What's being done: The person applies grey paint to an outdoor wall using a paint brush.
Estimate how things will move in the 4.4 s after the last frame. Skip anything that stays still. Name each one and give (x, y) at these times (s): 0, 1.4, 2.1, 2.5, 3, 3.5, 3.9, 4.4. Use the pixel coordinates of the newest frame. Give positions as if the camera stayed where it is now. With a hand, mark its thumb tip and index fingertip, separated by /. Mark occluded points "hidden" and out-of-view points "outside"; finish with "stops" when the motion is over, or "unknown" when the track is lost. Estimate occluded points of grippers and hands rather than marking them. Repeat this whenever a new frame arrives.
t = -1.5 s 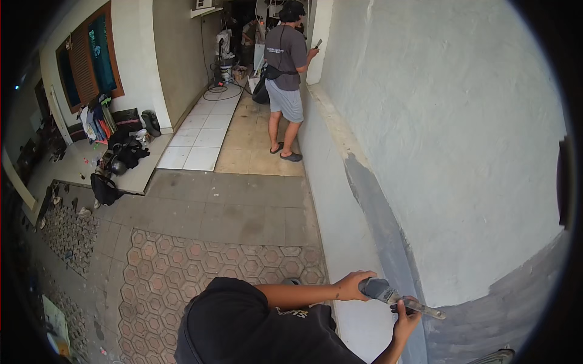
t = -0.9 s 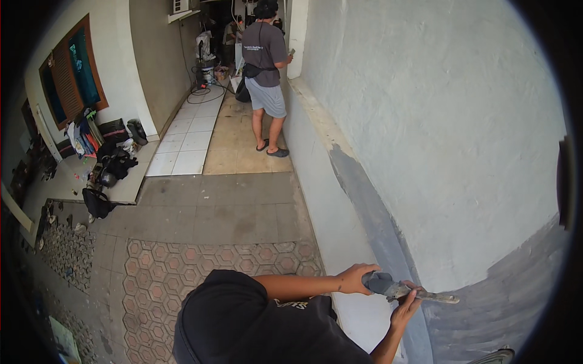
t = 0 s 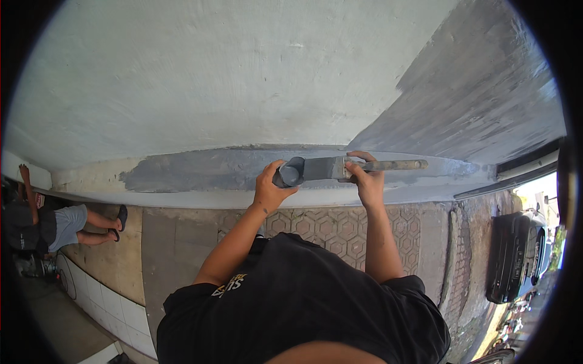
paint brush: (357, 167) (367, 166) (425, 133) (368, 172) (502, 105) (407, 138) (482, 95) hidden
small cup of grey paint: (289, 174) (273, 164) (280, 170) (280, 172) (286, 170) (283, 168) stops
left hand: (296, 186)/(284, 163) (275, 178)/(271, 153) (280, 184)/(280, 159) (279, 184)/(279, 159) (285, 184)/(285, 160) (283, 183)/(282, 158) (285, 182)/(283, 156) (282, 181)/(277, 156)
right hand: (348, 163)/(349, 155) (372, 161)/(373, 156) (431, 134)/(432, 125) (369, 164)/(369, 160) (504, 79)/(500, 67) (407, 126)/(406, 120) (486, 87)/(483, 80) unknown

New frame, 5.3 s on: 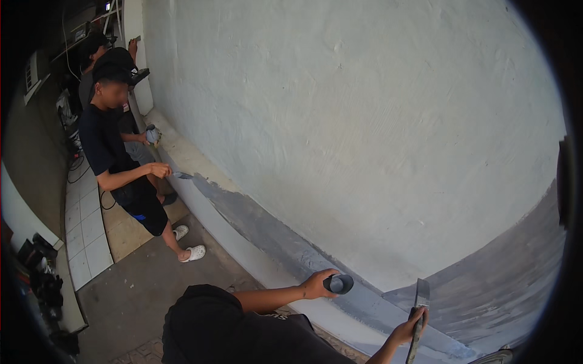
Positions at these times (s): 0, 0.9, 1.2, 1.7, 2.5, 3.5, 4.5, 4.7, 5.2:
paint brush: (419, 318) (237, 211) (228, 211) (231, 207) (233, 160) (242, 16) (231, 132) (227, 164) outside
small cup of grey paint: (339, 284) (212, 229) (201, 225) (200, 223) (211, 220) (218, 216) stops
left hand: (336, 295)/(339, 274) (212, 240)/(213, 221) (202, 236)/(203, 219) (201, 233)/(201, 216) (211, 230)/(212, 211) (219, 225)/(220, 209) stops
right hand: (425, 311)/(426, 308) (236, 212)/(238, 207) (231, 211)/(232, 207) (234, 207)/(235, 203) (239, 157)/(238, 149) outside (233, 134)/(236, 126) (228, 164)/(231, 158) outside

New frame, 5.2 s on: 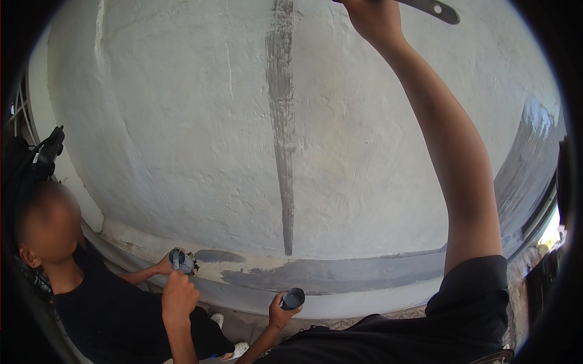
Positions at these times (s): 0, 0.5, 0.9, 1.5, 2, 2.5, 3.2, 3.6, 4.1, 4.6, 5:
paint brush: (414, 4) (377, 69) (343, 237) (333, 230) (369, 139) hidden hidden (504, 76) (544, 113) (491, 68) (467, 114)
small cup of grey paint: (292, 299) (294, 277) (307, 260) (309, 259) (298, 249) (284, 259) (303, 261) (333, 267) (364, 269) (366, 264) (349, 262)
left hand: (302, 308)/(287, 294) (303, 286)/(286, 271) (318, 267)/(300, 249) (320, 266)/(302, 250) (308, 257)/(288, 244) (296, 267)/(277, 256) (313, 271)/(297, 257) (343, 276)/(327, 261) (373, 277)/(358, 263) (375, 272)/(360, 259) (358, 270)/(341, 256)
right hand: outside (356, 72)/(348, 66) (333, 249)/(328, 246) (329, 244)/(325, 242) (353, 146)/(348, 143) outside (442, 11)/(438, 9) (510, 71)/(508, 67) (539, 107)/(538, 106) (499, 64)/(495, 59) (452, 113)/(450, 104)

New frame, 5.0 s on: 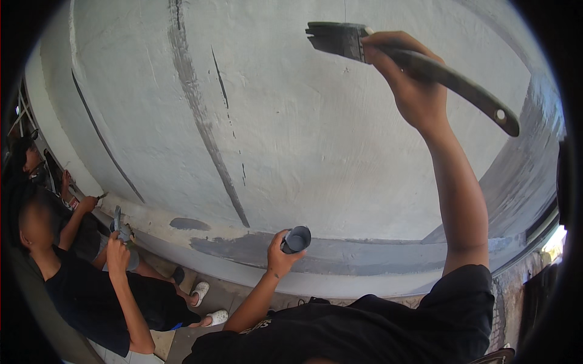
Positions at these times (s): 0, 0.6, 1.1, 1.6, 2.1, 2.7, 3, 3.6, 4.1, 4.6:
paint brush: (401, 57) (339, 244) (413, 257) (424, 256) (459, 235) (414, 264) (435, 244) (451, 245) (454, 235) (484, 192)
small cup of grey paint: (296, 240) (313, 243) (359, 253) (376, 259) (378, 265) (371, 276) (372, 277) (361, 264) (364, 257) (360, 263)
left hand: (304, 250)/(289, 232) (316, 255)/(312, 231) (359, 265)/(357, 244) (381, 266)/(371, 249) (384, 272)/(372, 257) (380, 282)/(366, 268) (381, 284)/(367, 269) (372, 269)/(356, 257) (373, 263)/(358, 251) (371, 268)/(353, 258)
right hand: (368, 56)/(365, 45) (327, 246)/(325, 241) (402, 255)/(401, 251) (424, 255)/(420, 254) (457, 240)/(458, 237) (415, 263)/(413, 262) (436, 242)/(432, 240) (451, 245)/(450, 243) (452, 232)/(452, 231) (479, 188)/(477, 184)

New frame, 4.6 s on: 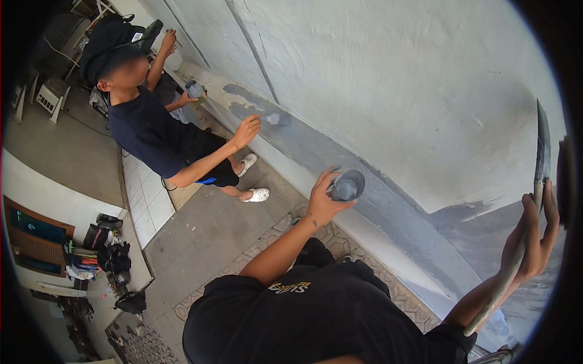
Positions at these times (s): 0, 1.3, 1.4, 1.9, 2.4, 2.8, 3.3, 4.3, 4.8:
paint brush: (533, 214) (411, 257) (428, 260) (452, 245) (482, 239) (445, 245) (522, 236) hidden hidden
small cup of grey paint: (346, 186) (387, 226) (388, 223) (377, 211) (380, 218) (381, 217) (395, 221) (388, 221) (386, 219)
left hand: (354, 201)/(342, 175) (385, 240)/(391, 214) (384, 237)/(388, 211) (378, 225)/(378, 200) (380, 231)/(381, 206) (380, 231)/(380, 206) (393, 235)/(395, 208) (387, 236)/(387, 211) (386, 234)/(385, 208)
right hand: (531, 200)/(530, 190) (405, 255)/(404, 251) (416, 255)/(417, 251) (454, 246)/(451, 239) (474, 247)/(477, 247) (446, 246)/(444, 238) (519, 244)/(521, 237) unknown

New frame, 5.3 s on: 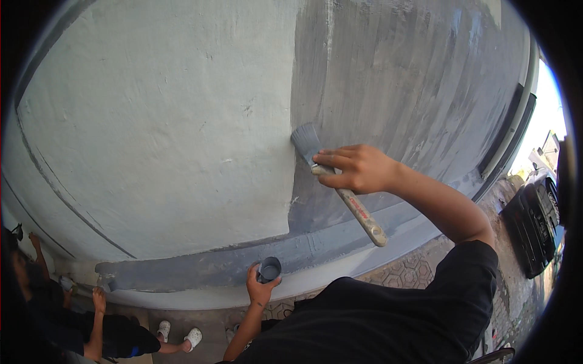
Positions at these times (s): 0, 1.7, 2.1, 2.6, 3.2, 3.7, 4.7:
paint brush: (335, 180) outside outside (346, 10) hidden (317, 203) (317, 242)
small cup of grey paint: (269, 269) (272, 266) (266, 261) (260, 254) (256, 251) (247, 257) (263, 250)
left hand: (279, 277)/(260, 265) (281, 274)/(263, 262) (277, 268)/(258, 256) (270, 263)/(254, 248) (264, 262)/(250, 244) (255, 267)/(241, 251) (271, 262)/(256, 242)
right hand: (332, 171)/(326, 168) (352, 4)/outside outside (340, 5)/(320, 1) unknown

